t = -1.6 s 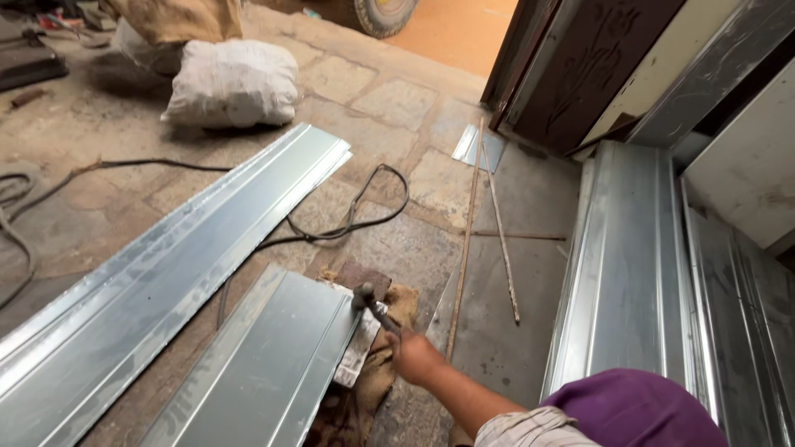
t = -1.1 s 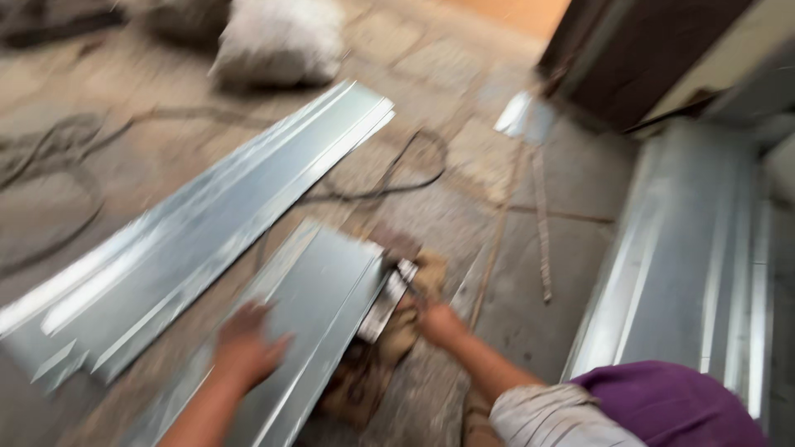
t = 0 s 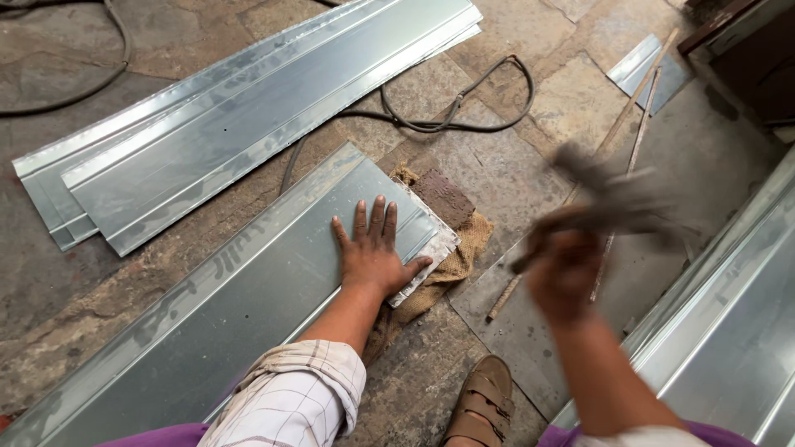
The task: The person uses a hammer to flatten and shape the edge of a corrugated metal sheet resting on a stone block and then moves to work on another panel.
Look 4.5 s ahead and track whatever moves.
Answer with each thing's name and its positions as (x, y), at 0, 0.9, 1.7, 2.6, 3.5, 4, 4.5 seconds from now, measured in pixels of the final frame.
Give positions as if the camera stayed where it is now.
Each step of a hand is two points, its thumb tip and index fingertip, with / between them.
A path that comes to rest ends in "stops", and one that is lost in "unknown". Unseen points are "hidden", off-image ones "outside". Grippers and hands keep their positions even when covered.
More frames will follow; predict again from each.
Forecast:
ball-peen hammer: (594, 219) (457, 258) (448, 263) (459, 254) (601, 178) (555, 186) (486, 220)
long ribbed galvanized metal sheet: (199, 341) (194, 340) (112, 430) (188, 332) (214, 330) (223, 331) (218, 333)
left hand: (427, 259)/(390, 204) (429, 268)/(384, 211) (332, 388)/(308, 391) (213, 230)/(174, 248) (226, 223)/(192, 239) (231, 227)/(195, 243) (232, 226)/(200, 247)
right hand: (562, 236)/(548, 230) (451, 268)/(469, 272) (442, 267)/(455, 270) (446, 244)/(453, 265) (553, 218)/(526, 237) (574, 204)/(534, 211) (472, 243)/(466, 251)

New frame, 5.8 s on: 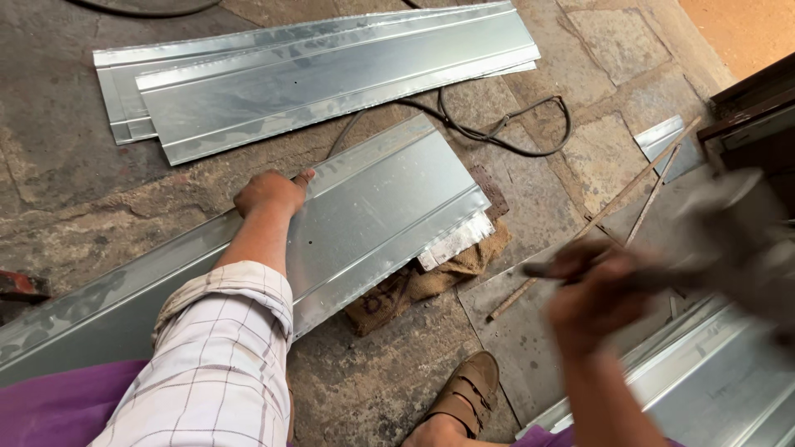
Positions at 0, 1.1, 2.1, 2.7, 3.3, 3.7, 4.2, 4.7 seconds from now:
ball-peen hammer: (665, 276) (697, 253) (601, 231) (600, 267) (570, 288) (470, 281) (460, 285) (521, 254)
long ribbed galvanized metal sheet: (255, 273) (266, 266) (278, 254) (275, 250) (274, 246) (277, 252) (300, 266) (271, 255)
left hand: (313, 170)/(274, 191) (331, 160)/(294, 180) (347, 149)/(315, 169) (354, 145)/(323, 165) (360, 138)/(329, 159) (362, 137)/(331, 154) (268, 188)/(227, 198) (227, 213)/(184, 213)
right hand: (604, 278)/(578, 268) (642, 249)/(620, 255) (581, 270)/(565, 258) (559, 278)/(537, 269) (529, 294)/(514, 283) (465, 287)/(466, 281) (462, 299)/(467, 312) (511, 281)/(507, 280)

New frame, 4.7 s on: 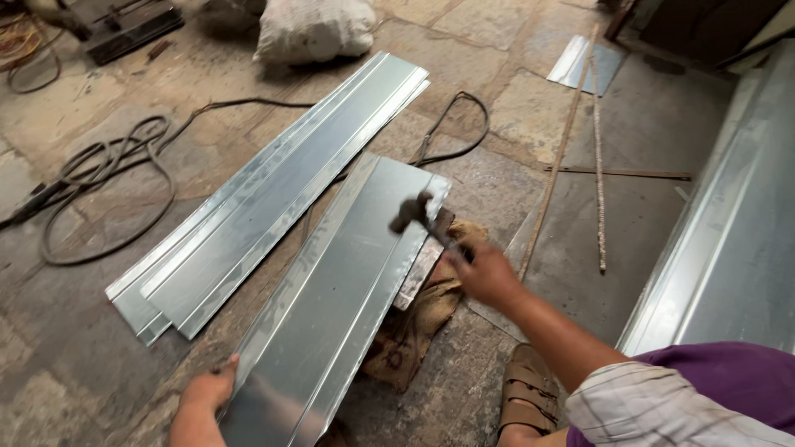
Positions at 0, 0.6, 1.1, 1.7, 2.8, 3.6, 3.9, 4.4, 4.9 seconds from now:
ball-peen hammer: (442, 238) (494, 194) (493, 237) (553, 264) (491, 315) (480, 307) (480, 304) (530, 226) (456, 272)
long ribbed galvanized metal sheet: (296, 360) (288, 387) (278, 416) (273, 410) (272, 411) (305, 400) (272, 388) (244, 423) (238, 442)
left hand: (240, 351)/(215, 371) (164, 418)/(135, 422) (338, 350)/(317, 332) (275, 433)/(255, 430) (239, 382)/(215, 377) (234, 383)/(213, 416) (195, 375)/(178, 399) (153, 414)/(130, 437) (137, 444)/outside
right hand: (445, 263)/(450, 263) (463, 209)/(475, 224) (472, 260)/(481, 263) (526, 281)/(535, 282) (484, 331)/(484, 325) (475, 325)/(477, 315) (471, 321)/(473, 317) (502, 250)/(517, 239) (462, 300)/(463, 288)

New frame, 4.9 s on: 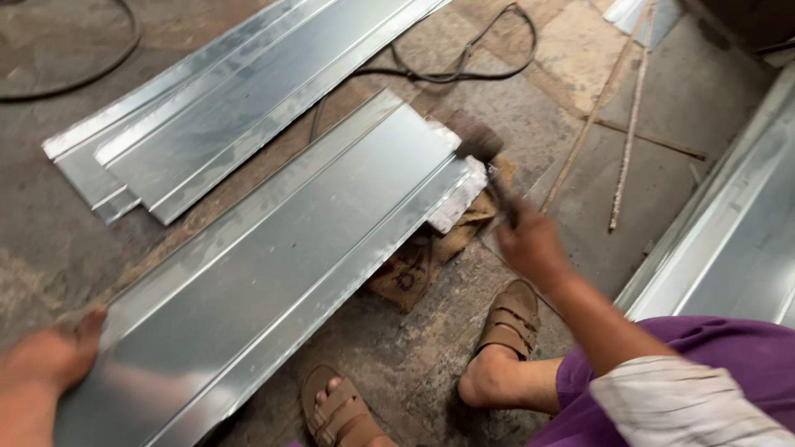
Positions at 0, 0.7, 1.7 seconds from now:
ball-peen hammer: (499, 192) (572, 136) (523, 166)
long ribbed galvanized metal sheet: (211, 323) (205, 322) (212, 344)
left hand: (103, 310)/(77, 328) (121, 291)/(90, 316) (128, 303)/(100, 327)
right hand: (499, 224)/(502, 212) (545, 168)/(550, 164) (518, 196)/(522, 191)

